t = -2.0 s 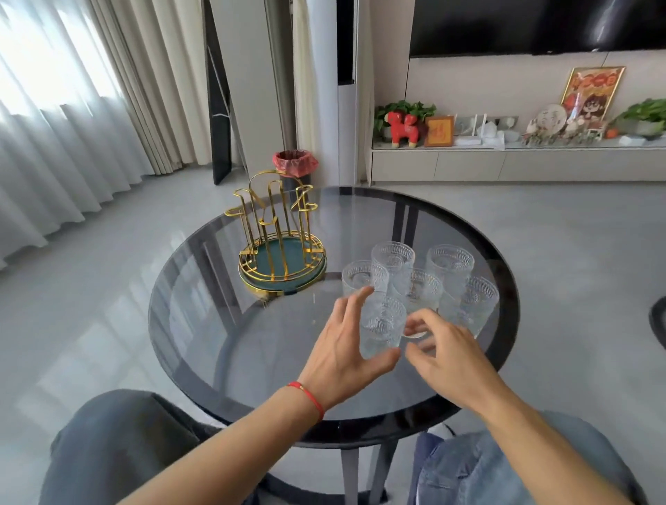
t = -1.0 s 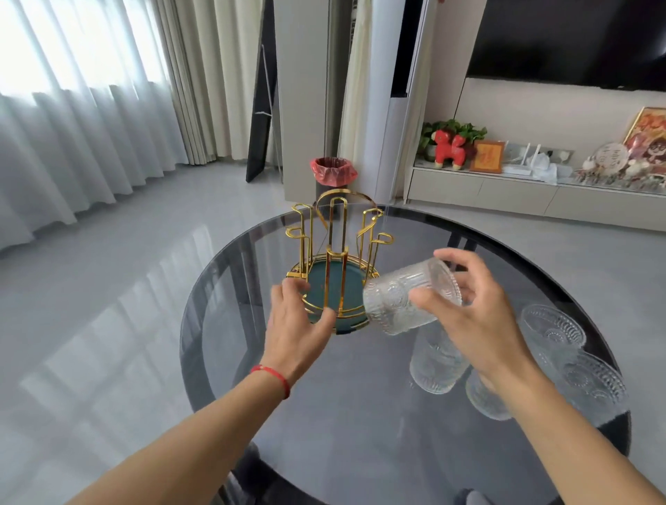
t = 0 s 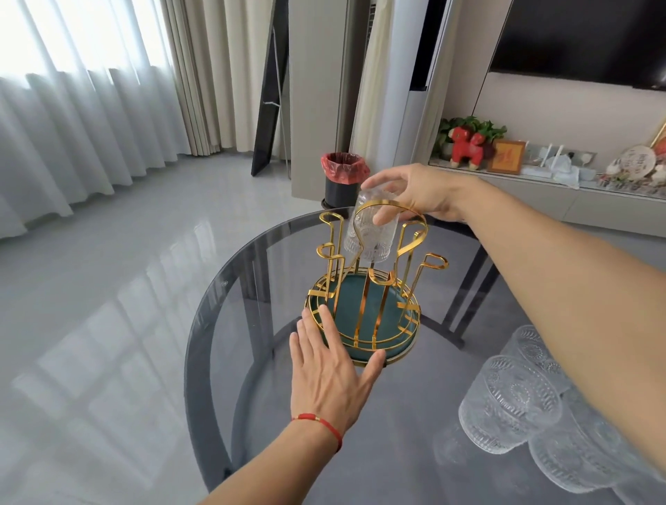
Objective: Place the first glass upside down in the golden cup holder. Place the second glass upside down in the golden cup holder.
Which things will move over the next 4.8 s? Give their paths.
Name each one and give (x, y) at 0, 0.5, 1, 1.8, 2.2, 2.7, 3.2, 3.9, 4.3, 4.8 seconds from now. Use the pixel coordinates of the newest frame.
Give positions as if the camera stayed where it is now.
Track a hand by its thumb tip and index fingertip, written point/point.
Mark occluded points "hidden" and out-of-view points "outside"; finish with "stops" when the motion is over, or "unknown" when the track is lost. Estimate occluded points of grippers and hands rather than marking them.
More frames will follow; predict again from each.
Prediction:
clear ribbed glass: (507, 404) (507, 404) (507, 404) (502, 399) (439, 349) (495, 247) (343, 187) (331, 240) stops
left hand: (383, 348)/(323, 304) (382, 348)/(322, 304) (377, 342)/(357, 311) (529, 454)/(495, 342) (472, 363)/(418, 313) (369, 397)/(365, 339) (367, 383)/(361, 339) (365, 376)/(361, 337) (370, 372)/(360, 338) (434, 367)/(425, 343)
right hand: (375, 225)/(361, 191) (377, 237)/(355, 204) (466, 230)/(451, 221) (499, 446)/(501, 337) (492, 361)/(462, 328) (543, 243)/(549, 207) (334, 155)/(361, 134) (319, 236)/(321, 195) (319, 233)/(317, 198) (499, 297)/(486, 280)

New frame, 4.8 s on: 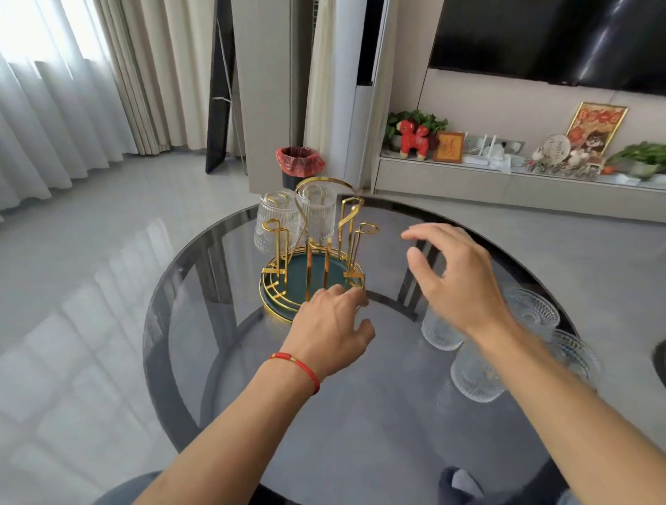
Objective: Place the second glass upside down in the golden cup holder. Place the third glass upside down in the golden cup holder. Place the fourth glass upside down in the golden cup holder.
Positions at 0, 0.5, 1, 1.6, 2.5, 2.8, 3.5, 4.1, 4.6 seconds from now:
clear ribbed glass: (442, 328) (442, 328) (402, 321) (379, 299) (385, 180) (365, 192) (353, 222) stops
left hand: (371, 316)/(365, 299) (399, 339)/(403, 316) (416, 363)/(388, 280) (385, 282)/(353, 273) (353, 342)/(339, 321) (353, 342)/(339, 323) (352, 346)/(341, 321) (398, 330)/(402, 309) (414, 358)/(422, 336)
right hand: (416, 249)/(406, 238) (438, 312)/(459, 276) (388, 344)/(400, 285) (405, 289)/(389, 286) (381, 163)/(403, 144) (361, 184)/(373, 153) (356, 228)/(341, 186) (446, 311)/(438, 298) (477, 374)/(465, 303)

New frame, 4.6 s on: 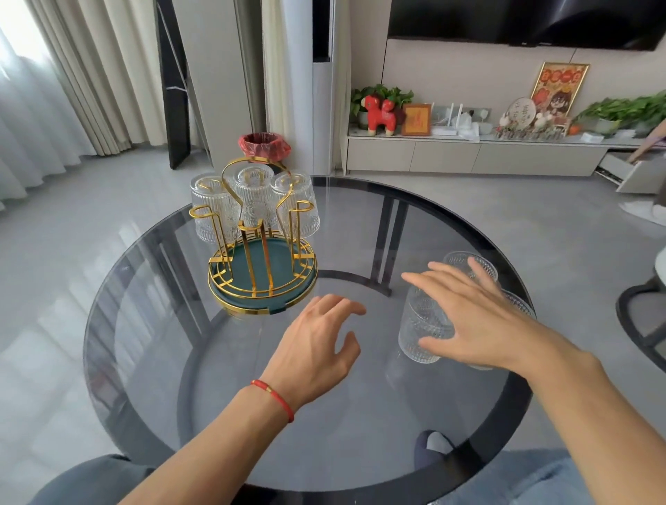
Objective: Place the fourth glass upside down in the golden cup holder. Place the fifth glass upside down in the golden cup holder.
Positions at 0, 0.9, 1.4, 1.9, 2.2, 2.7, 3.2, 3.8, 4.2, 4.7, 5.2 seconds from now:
clear ribbed glass: (426, 326) (307, 287) (321, 253) (201, 182) (204, 207) (215, 239) stops
clear ribbed glass: (505, 328) (505, 328) (505, 328) (505, 328) (505, 328) (505, 328) (505, 328) (505, 328) (479, 325) (326, 299) (335, 271)
left hand: (355, 330)/(363, 308) (327, 288)/(280, 258) (277, 275)/(269, 271) (276, 329)/(262, 291) (274, 330)/(261, 293) (274, 328)/(261, 297) (288, 306)/(289, 298) (350, 324)/(351, 281) (375, 341)/(374, 297) (359, 317)/(321, 274) (314, 324)/(298, 288)
right hand: (417, 338)/(404, 271) (335, 280)/(324, 281) (338, 243)/(348, 230) (187, 162)/(214, 120) (186, 197)/(212, 151) (187, 230)/(213, 198) (237, 233)/(247, 211) (443, 320)/(465, 279) (448, 328)/(479, 267) (368, 279)/(362, 275) (369, 262)/(363, 256)

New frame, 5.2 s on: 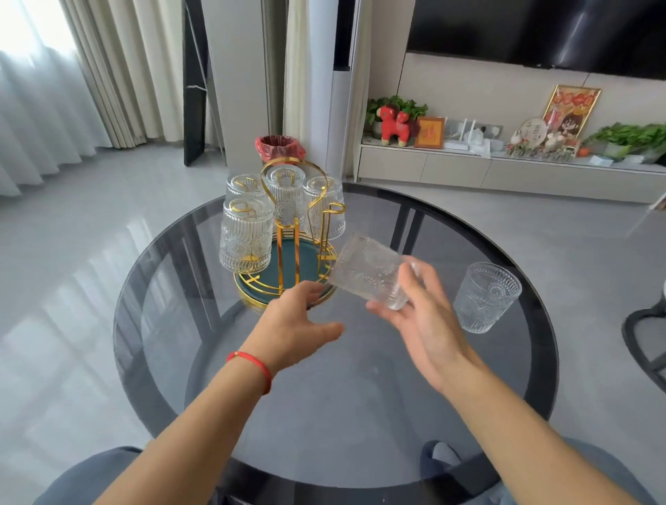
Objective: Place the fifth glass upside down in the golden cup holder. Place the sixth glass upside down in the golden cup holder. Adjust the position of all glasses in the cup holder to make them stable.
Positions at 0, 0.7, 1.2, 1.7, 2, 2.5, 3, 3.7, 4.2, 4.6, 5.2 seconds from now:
clear ribbed glass: (371, 272) (343, 209) (327, 232) stops
clear ribbed glass: (486, 298) (486, 298) (486, 298) (486, 298) (486, 298) (438, 303) (344, 287) (295, 212) (288, 247) stops
left hand: (342, 324)/(326, 287) (322, 330)/(309, 298) (322, 327)/(311, 302) (347, 302)/(354, 269) (360, 318)/(368, 274) (399, 322)/(379, 276) (329, 266)/(318, 261) (310, 332)/(299, 300) (308, 335)/(296, 310) (308, 334)/(302, 305) (336, 339)/(326, 313)
right hand: (401, 265)/(393, 260) (340, 188)/(365, 157) (315, 226)/(334, 194) (408, 295)/(410, 262) (455, 298)/(487, 256) (416, 314)/(438, 266) (366, 273)/(357, 266) (275, 202)/(299, 156) (264, 241)/(275, 207) (302, 220)/(306, 203) (337, 236)/(331, 199)

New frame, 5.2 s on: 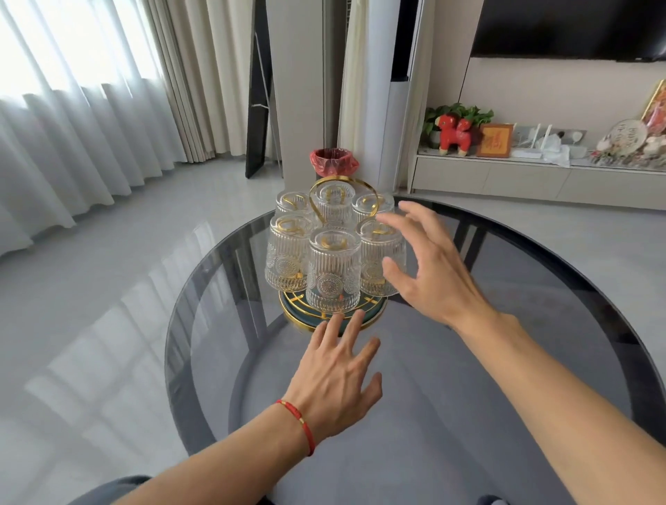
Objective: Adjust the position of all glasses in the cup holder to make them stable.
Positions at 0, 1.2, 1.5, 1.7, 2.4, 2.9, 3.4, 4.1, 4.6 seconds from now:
right hand: (385, 260)/(380, 219) (379, 257)/(381, 228) (388, 252)/(389, 231) (387, 252)/(389, 231) (391, 189)/(383, 169) (392, 180)/(371, 190) (389, 181)/(371, 202) (387, 180)/(374, 197) (323, 139)/(319, 191)

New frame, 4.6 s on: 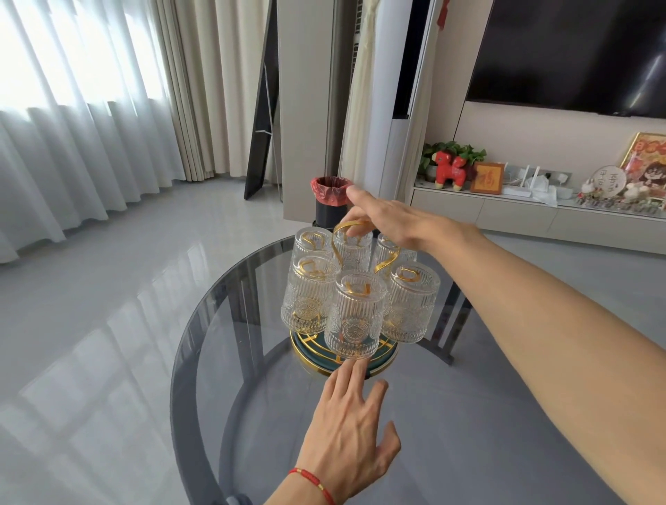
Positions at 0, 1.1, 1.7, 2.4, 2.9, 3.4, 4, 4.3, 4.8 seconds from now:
clear ribbed glass: (311, 244) (311, 244) (311, 244) (311, 244) (301, 249) stops
right hand: (350, 185)/(338, 231) (337, 180)/(339, 227) (338, 184)/(338, 226) (325, 223)/(314, 246) (310, 214)/(309, 236) (315, 206)/(306, 238) (378, 197)/(358, 205) (310, 293)/(308, 257) (289, 310)/(292, 261)

